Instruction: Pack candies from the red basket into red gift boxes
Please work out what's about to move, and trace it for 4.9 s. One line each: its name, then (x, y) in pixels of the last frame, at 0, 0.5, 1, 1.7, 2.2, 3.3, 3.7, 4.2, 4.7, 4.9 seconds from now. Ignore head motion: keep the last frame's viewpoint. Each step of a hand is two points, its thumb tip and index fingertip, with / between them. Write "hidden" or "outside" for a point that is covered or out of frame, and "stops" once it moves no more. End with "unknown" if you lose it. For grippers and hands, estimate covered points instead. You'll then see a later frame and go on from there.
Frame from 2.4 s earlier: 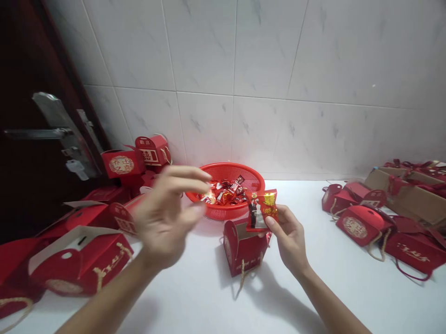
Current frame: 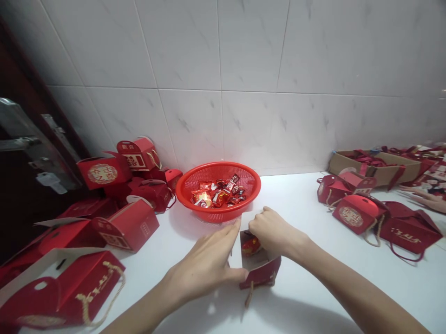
left hand: (248, 268)/(245, 246) (248, 266)/(248, 242) (242, 237)/(244, 216) (234, 181)/(233, 177) unknown
right hand: (258, 231)/(256, 238) (250, 231)/(250, 237) (254, 222)/(255, 226) (266, 216)/(263, 227) (273, 215)/(268, 215) (264, 234)/(262, 229) (263, 233)/(263, 231) (267, 230)/(265, 226) (264, 228)/(265, 228) (263, 227)/(262, 226)

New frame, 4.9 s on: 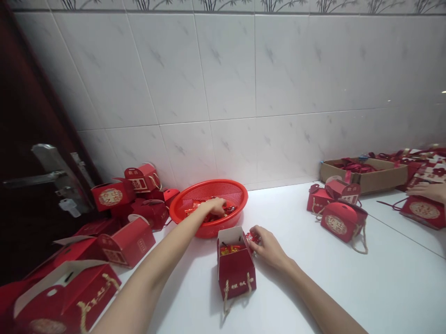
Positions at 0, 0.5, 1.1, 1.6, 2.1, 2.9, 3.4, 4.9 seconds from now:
small red candy: hidden hidden (251, 199) (227, 191) (222, 198) (226, 196) (226, 197) (232, 204)
left hand: (222, 215)/(226, 212) (217, 204)/(221, 193) (217, 202)/(218, 191) (216, 203)/(216, 191) (216, 204)/(214, 190) (218, 205)/(218, 193) (217, 205)/(217, 194) (221, 204)/(222, 205)
right hand: (249, 239)/(249, 239) (250, 206)/(245, 200) (242, 196)/(244, 199) (226, 189)/(231, 187) (222, 195)/(225, 190) (225, 194)/(230, 192) (225, 195)/(229, 193) (230, 203)/(232, 201)

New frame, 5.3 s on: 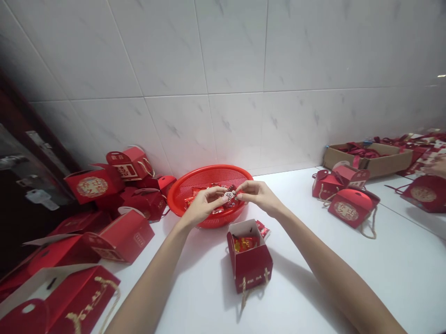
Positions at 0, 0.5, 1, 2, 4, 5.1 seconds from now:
red gift box with rope handles: (249, 257) (250, 258) (248, 266) (244, 283) (246, 275) (247, 274)
dark red candy with white label: (230, 196) (244, 211) (252, 251) hidden hidden hidden
small red candy: (238, 194) hidden hidden hidden hidden (267, 229)
red and white candy packet: (263, 229) (263, 229) (261, 230) (258, 230) (250, 231) hidden
left hand: (232, 197)/(231, 193) (242, 230)/(226, 248) unknown
right hand: (235, 197)/(237, 194) (249, 206)/(248, 205) (257, 251)/(252, 255) (261, 224)/(257, 222) (247, 229)/(250, 223) (260, 234)/(270, 243)

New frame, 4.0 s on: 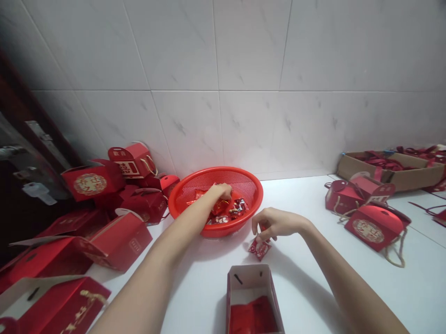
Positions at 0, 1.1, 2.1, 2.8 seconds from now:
red gift box with rope handles: (254, 304) (263, 326) (253, 302) (244, 311)
small red candy: hidden (285, 255) (277, 239) (272, 252)
shiny red candy packet: hidden (260, 279) (238, 277) (238, 253)
right hand: (256, 246)/(259, 237) (277, 263)/(292, 279) (263, 261)/(279, 265) (250, 253)/(262, 254)

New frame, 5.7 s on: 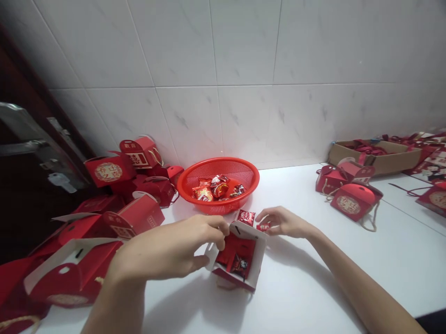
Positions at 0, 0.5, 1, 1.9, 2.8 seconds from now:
red gift box with rope handles: (237, 257) (243, 255) (246, 260) (240, 253) (255, 248)
small red candy: (263, 226) (233, 229) stops
right hand: (265, 235)/(259, 226) (256, 245)/(248, 244) (280, 236)/(268, 238) (262, 267)/(254, 241) (266, 244)/(260, 232)

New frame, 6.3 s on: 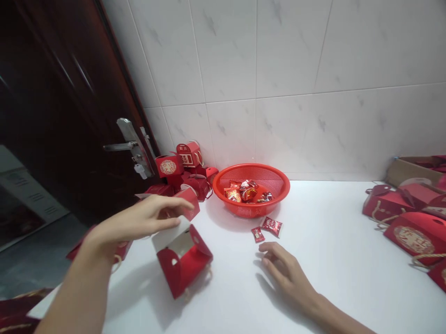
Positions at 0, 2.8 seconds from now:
red gift box with open flaps: (183, 257) (267, 262)
right hand: (264, 257)/(259, 255) (274, 279)/(275, 263)

